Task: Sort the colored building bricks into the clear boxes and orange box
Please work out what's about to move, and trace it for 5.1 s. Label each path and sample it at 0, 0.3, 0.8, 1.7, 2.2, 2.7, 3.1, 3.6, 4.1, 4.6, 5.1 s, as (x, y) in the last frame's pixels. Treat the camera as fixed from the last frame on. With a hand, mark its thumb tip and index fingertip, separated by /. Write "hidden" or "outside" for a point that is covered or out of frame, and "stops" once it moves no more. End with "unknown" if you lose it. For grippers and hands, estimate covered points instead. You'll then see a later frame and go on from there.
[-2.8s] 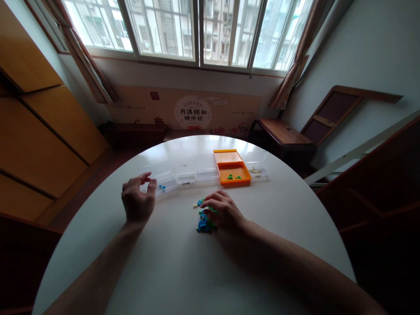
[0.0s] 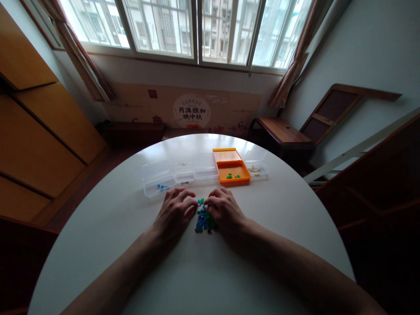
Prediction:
small blue brick: hidden hidden (201, 205) (168, 186) hidden hidden hidden hidden hidden hidden hidden
small blue brick: hidden hidden hidden hidden hidden (201, 207) (199, 207) (194, 200) (164, 186) hidden hidden
left hand: (195, 205)/(197, 207) (196, 206)/(198, 207) (199, 207)/(199, 207) (167, 186)/(164, 186) (169, 188)/(169, 187) (190, 205)/(192, 205) (195, 211)/(197, 208) (190, 203)/(192, 202) (159, 183)/(157, 179) (182, 196)/(184, 196) (186, 200)/(189, 200)
right hand: (208, 207)/(203, 207) (206, 206)/(203, 207) (202, 208)/(200, 209) (202, 225)/(198, 217) (203, 219)/(201, 220) (203, 209)/(202, 209) (202, 209)/(202, 207) (209, 205)/(204, 204) (215, 209)/(207, 207) (211, 211)/(205, 211) (206, 212)/(204, 212)

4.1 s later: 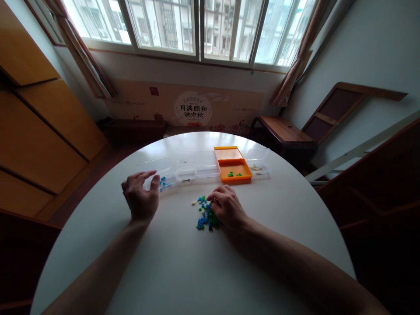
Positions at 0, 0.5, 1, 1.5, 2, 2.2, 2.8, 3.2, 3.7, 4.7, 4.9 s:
small blue brick: hidden hidden hidden hidden (197, 198) (196, 197) (163, 177) hidden hidden hidden hidden
small blue brick: hidden hidden hidden hidden hidden hidden hidden hidden (201, 201) (166, 177) (164, 179)
left hand: (157, 176)/(155, 172) (180, 190)/(183, 189) (184, 193)/(187, 194) (188, 197)/(191, 197) (195, 202)/(197, 201) (194, 202)/(197, 202) (162, 178)/(160, 176) (171, 183)/(172, 182) (188, 196)/(189, 197) (165, 178)/(163, 177) (159, 176)/(156, 175)
right hand: (214, 203)/(206, 202) (210, 206)/(204, 206) (205, 206)/(203, 206) (201, 206)/(201, 206) (199, 199)/(197, 201) (199, 200)/(196, 201) (211, 205)/(204, 205) (207, 211)/(203, 210) (204, 202)/(203, 203) (210, 212)/(206, 210) (209, 212)/(207, 211)

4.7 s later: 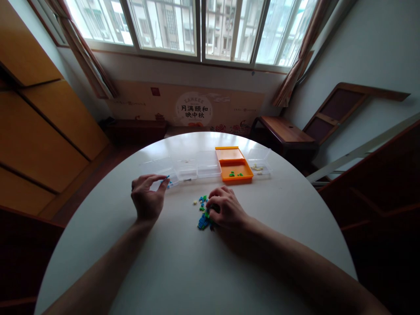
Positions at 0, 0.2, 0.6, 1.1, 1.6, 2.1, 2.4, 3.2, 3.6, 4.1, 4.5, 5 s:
small blue brick: hidden hidden hidden (199, 201) (176, 181) (168, 178) hidden hidden hidden hidden hidden hidden
small blue brick: hidden hidden hidden hidden hidden hidden hidden (200, 197) (198, 199) (174, 178) (160, 174) hidden
left hand: (167, 178)/(165, 178) (160, 176)/(157, 175) (185, 192)/(186, 194) (195, 203)/(199, 203) (174, 182)/(172, 184) (166, 178)/(165, 179) (175, 184)/(173, 183) (196, 201)/(197, 198) (197, 200)/(197, 200) (172, 181)/(170, 181) (158, 174)/(158, 173) (172, 181)/(171, 180)
right hand: (211, 212)/(207, 210) (210, 212)/(208, 211) (205, 203)/(203, 204) (200, 201)/(200, 203) (209, 200)/(205, 198) (213, 199)/(209, 197) (210, 206)/(207, 204) (203, 194)/(203, 197) (200, 200)/(202, 200) (207, 200)/(207, 198) (210, 202)/(207, 199) (203, 228)/(198, 222)

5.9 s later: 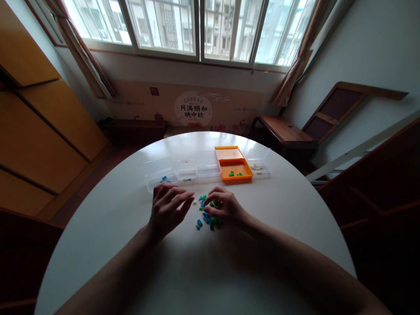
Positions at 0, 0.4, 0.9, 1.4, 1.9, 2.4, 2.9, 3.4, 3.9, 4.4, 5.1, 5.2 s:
small blue brick: (203, 207) (201, 200) (187, 186) (167, 181) hidden hidden hidden hidden hidden hidden hidden hidden
small blue brick: hidden hidden hidden hidden hidden hidden hidden (202, 202) (179, 186) (167, 180) hidden hidden
left hand: (191, 198)/(192, 197) (197, 204)/(202, 202) (184, 189)/(185, 187) (161, 179)/(156, 172) (174, 185)/(173, 180) (180, 189)/(182, 187) (190, 198)/(194, 197) (200, 206)/(203, 203) (178, 187)/(177, 184) (163, 180)/(164, 177) (180, 190)/(182, 189) (181, 191)/(184, 190)
right hand: (204, 209)/(204, 207) (203, 202)/(202, 204) (206, 213)/(204, 209) (214, 211)/(209, 209) (205, 222)/(202, 216) (205, 219)/(203, 218) (206, 209)/(204, 209) (205, 204)/(205, 198) (214, 202)/(209, 200) (219, 207)/(213, 206) (209, 224)/(208, 218) (207, 226)/(207, 219)

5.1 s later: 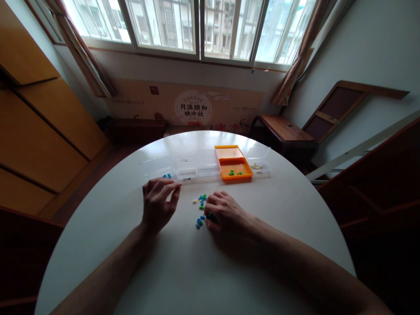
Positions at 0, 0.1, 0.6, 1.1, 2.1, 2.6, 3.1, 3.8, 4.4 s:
small blue brick: hidden hidden (201, 210) (201, 201) (162, 174) hidden hidden hidden hidden
small blue brick: hidden hidden hidden hidden hidden (201, 221) (202, 216) (201, 201) (201, 201)
left hand: (179, 188)/(181, 187) (180, 189)/(183, 189) (193, 202)/(197, 199) (199, 205)/(200, 203) (160, 175)/(156, 176) (169, 178)/(165, 182) (180, 186)/(175, 188) (198, 205)/(201, 204) (197, 203)/(200, 201)
right hand: (208, 223)/(207, 216) (206, 224)/(206, 217) (203, 213)/(202, 211) (201, 202)/(201, 204) (208, 205)/(206, 205) (204, 220)/(200, 214) (205, 218)/(202, 218) (202, 202)/(203, 199) (202, 202)/(204, 201)

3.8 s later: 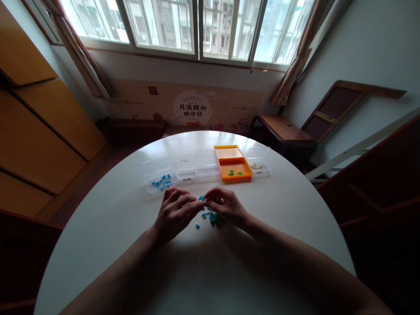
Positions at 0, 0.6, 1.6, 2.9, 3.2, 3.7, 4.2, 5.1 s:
small blue brick: (203, 203) (203, 203) (161, 177) hidden hidden hidden hidden hidden
small blue brick: hidden hidden hidden hidden hidden (206, 199) (202, 198) (180, 182)
left hand: (201, 207)/(203, 205) (199, 205)/(202, 203) (156, 176)/(153, 174) (191, 197)/(194, 197) (192, 197)/(194, 198) (199, 205)/(204, 202) (200, 204)/(201, 204) (179, 186)/(179, 183)
right hand: (204, 204)/(205, 201) (204, 204)/(206, 203) (213, 210)/(210, 208) (210, 212)/(207, 210) (210, 212)/(207, 212) (206, 200)/(209, 197) (207, 201)/(206, 198) (215, 197)/(213, 195)

